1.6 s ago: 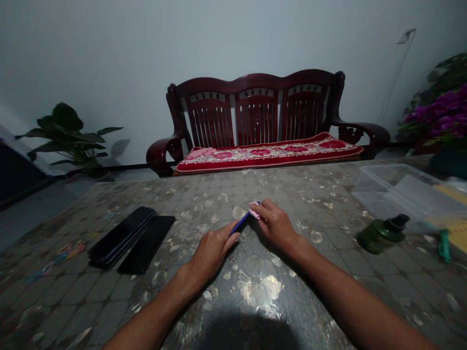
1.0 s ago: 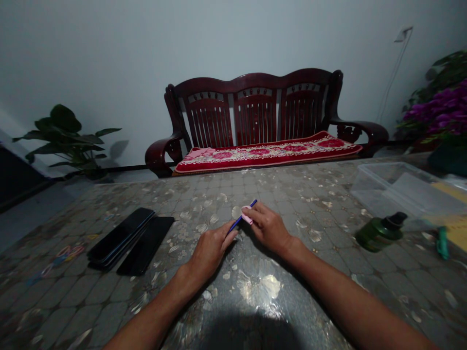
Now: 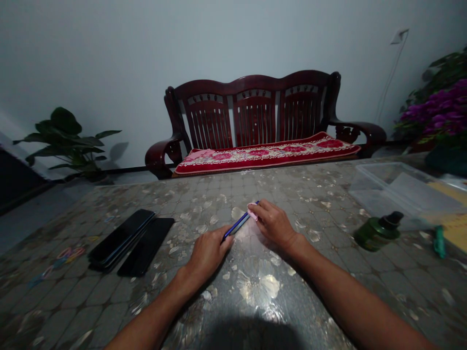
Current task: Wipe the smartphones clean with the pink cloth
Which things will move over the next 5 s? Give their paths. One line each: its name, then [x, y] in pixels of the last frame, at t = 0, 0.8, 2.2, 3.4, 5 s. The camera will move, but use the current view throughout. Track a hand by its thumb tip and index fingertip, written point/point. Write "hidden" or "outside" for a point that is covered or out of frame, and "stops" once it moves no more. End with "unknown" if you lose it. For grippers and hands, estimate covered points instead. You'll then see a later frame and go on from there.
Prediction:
left hand: [230, 237]/[236, 228] [230, 227]/[234, 217] [242, 234]/[232, 221] [238, 230]/[230, 224] unknown
right hand: [253, 213]/[247, 211] [251, 209]/[244, 206] [259, 213]/[253, 213] [256, 206]/[255, 206] [249, 207]/[246, 204]

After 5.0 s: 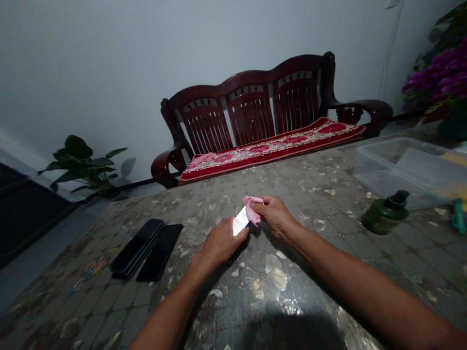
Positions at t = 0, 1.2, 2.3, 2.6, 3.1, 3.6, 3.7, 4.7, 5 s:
blue-edged smartphone: hidden [244, 222] [248, 232] [250, 234] [248, 236] [249, 235] stops
pink cloth: [252, 209] [254, 205] [257, 208] [254, 210] [251, 221] [253, 225] [251, 235] [248, 221] [255, 228]
right hand: [248, 205]/[245, 201] [250, 201]/[248, 198] [253, 204]/[252, 206] [253, 207]/[250, 208] [252, 224]/[249, 225] [258, 227]/[253, 228] [257, 235]/[253, 239] [252, 222]/[250, 226] [260, 231]/[256, 234]

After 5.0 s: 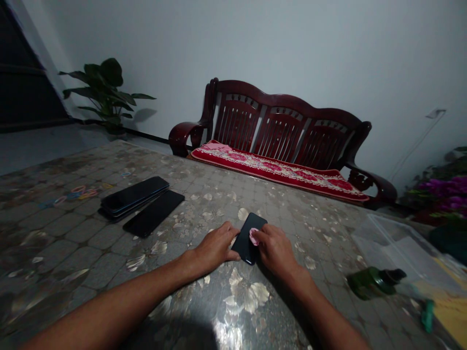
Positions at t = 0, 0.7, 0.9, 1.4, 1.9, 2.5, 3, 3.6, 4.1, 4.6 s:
blue-edged smartphone: [248, 239] [250, 236] [250, 237] [251, 235] [250, 234] [250, 238] [242, 232] [245, 231] [248, 229] [245, 235]
pink cloth: [254, 236] [252, 245] [261, 247] [261, 238] [269, 234] [274, 237] [267, 232] [262, 236] [266, 235] [266, 230]
left hand: [235, 257]/[241, 239] [236, 256]/[243, 236] [235, 254]/[241, 237] [234, 258]/[242, 248] [227, 241]/[252, 232] [235, 241]/[261, 238] [234, 241]/[249, 226] [240, 241]/[250, 224] [243, 238]/[250, 220] [243, 243]/[240, 224]
right hand: [258, 242]/[252, 242] [256, 248]/[253, 249] [264, 252]/[261, 254] [263, 241]/[258, 241] [271, 238]/[264, 233] [276, 240]/[269, 234] [268, 232]/[263, 233] [263, 234]/[259, 246] [266, 235]/[262, 245] [268, 231]/[263, 232]

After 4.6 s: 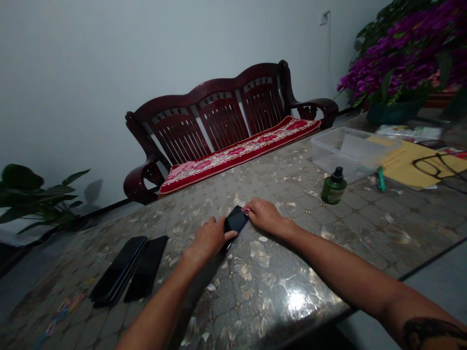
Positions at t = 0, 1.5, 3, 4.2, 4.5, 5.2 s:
blue-edged smartphone: [233, 226] [245, 229] [244, 227] [241, 225] stops
pink cloth: [245, 210] [242, 207] [243, 220] [242, 234] [243, 213] [241, 227]
left hand: [234, 233]/[225, 220] [236, 251]/[241, 242] [239, 250]/[244, 249] [241, 251]/[244, 254] stops
right hand: [246, 210]/[245, 213] [243, 208]/[242, 209] [248, 223]/[244, 224] [249, 236]/[248, 239] [248, 213]/[243, 215] [247, 227]/[242, 233]

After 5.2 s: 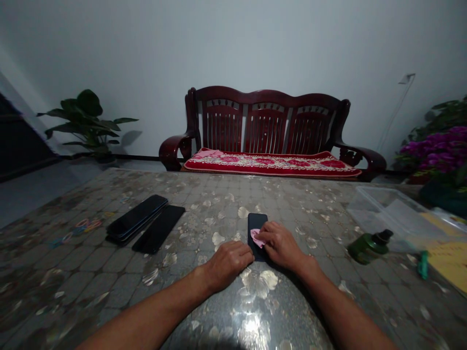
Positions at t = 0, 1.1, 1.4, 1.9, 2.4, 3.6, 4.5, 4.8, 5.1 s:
pink cloth: [257, 236] [260, 229] [258, 232] [259, 229] [259, 234] [260, 235] [259, 237] [257, 226] [257, 228]
right hand: [263, 240]/[256, 242] [265, 231]/[258, 232] [265, 235]/[257, 235] [265, 233]/[256, 232] [269, 239]/[257, 235] [269, 240]/[259, 240] [267, 243]/[256, 239] [261, 232]/[254, 230] [263, 232]/[255, 231]

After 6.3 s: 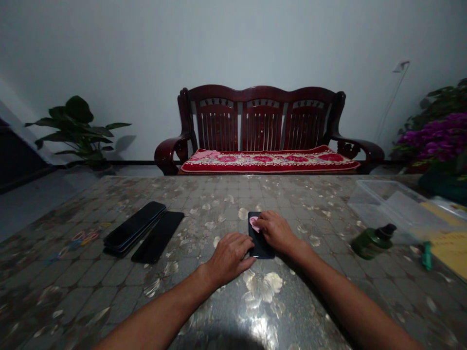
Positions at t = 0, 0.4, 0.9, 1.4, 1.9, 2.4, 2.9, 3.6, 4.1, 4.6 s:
blue-edged smartphone: [260, 234] [260, 230] [257, 221] stops
pink cloth: [255, 223] [260, 213] [258, 211] [259, 211] [259, 215] [259, 221] [270, 210] [260, 221] [258, 230] [260, 229]
left hand: [253, 257]/[253, 251] [253, 253]/[253, 242] [246, 236]/[249, 229] [248, 238]/[252, 231] [250, 237]/[253, 235] [250, 235]/[252, 236] [247, 234]/[252, 234] [245, 233]/[252, 234] [239, 232]/[252, 233] [238, 232]/[251, 234]
right hand: [257, 226]/[253, 227] [264, 215]/[258, 215] [261, 214]/[257, 214] [262, 214]/[257, 214] [263, 217]/[258, 218] [263, 225]/[258, 225] [273, 213]/[269, 213] [265, 224]/[258, 224] [263, 232]/[259, 235] [265, 230]/[262, 234]

